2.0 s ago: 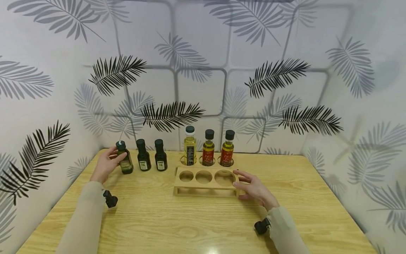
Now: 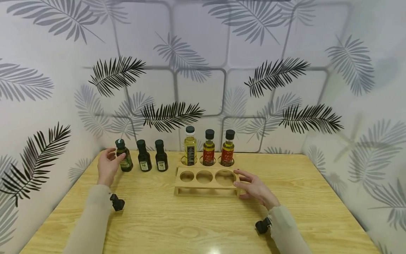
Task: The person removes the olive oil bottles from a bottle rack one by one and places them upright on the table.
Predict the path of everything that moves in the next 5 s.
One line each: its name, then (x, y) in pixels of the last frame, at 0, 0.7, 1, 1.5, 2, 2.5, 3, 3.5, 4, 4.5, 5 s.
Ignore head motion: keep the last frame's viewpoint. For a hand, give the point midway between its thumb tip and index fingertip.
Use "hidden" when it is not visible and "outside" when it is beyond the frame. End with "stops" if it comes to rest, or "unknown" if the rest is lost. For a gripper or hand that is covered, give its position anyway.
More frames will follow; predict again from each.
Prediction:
tall yellow olive oil bottle with black label: (190, 148) (190, 148) (190, 148) (190, 148) (190, 148) (190, 148) (190, 148) (191, 148) (190, 149) (188, 146) (186, 141)
left hand: (127, 148) (148, 150) (162, 151) (172, 151) (182, 151) (187, 145) (190, 141) (192, 139) (192, 140) (189, 137) (187, 131)

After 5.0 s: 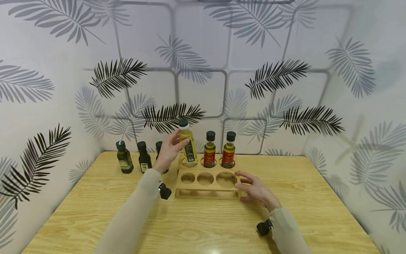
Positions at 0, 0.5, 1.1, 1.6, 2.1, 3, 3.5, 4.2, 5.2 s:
tall yellow olive oil bottle with black label: (187, 143) (185, 141) (175, 146) (170, 149) (165, 153) (158, 162) (157, 163) hidden (157, 164)
left hand: (188, 133) (185, 131) (176, 135) (172, 139) (167, 141) (159, 150) (157, 151) unknown

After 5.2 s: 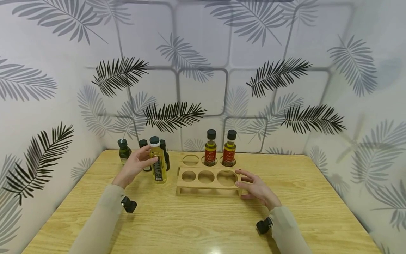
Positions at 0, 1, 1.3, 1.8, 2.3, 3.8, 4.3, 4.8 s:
left hand: (159, 149) (160, 148) (166, 151) (179, 154) (186, 153) (206, 143) (210, 143) (213, 143)

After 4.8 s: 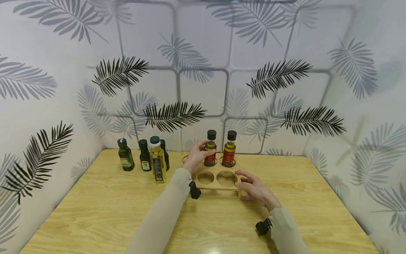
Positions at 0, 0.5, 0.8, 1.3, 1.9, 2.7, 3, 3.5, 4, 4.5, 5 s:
olive oil bottle with red label: (211, 150) (210, 149) (210, 148) (209, 142) (207, 142) (197, 144) (196, 147) (190, 152) (183, 155) (174, 159) (164, 162)
left hand: (213, 143) (213, 143) (212, 141) (212, 134) (210, 133) (201, 135) (200, 137) (196, 144) (187, 146) (179, 149) (169, 152)

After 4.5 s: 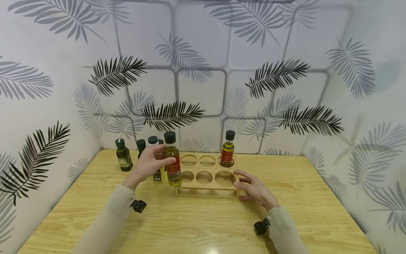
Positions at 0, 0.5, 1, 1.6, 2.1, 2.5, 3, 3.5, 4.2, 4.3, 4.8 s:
olive oil bottle with red label: (173, 160) (163, 164) (155, 165) (145, 168) (139, 164) stops
left hand: (177, 151) (168, 153) (159, 156) (149, 157) (143, 155) (142, 153) (141, 155) (141, 154) (141, 154) (141, 154) (139, 151)

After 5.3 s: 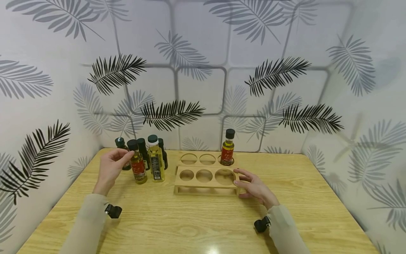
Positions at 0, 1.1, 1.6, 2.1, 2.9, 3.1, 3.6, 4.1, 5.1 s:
left hand: (139, 152) (159, 152) (169, 154) (185, 154) (201, 147) (206, 147) (216, 145) (222, 143) (229, 143)

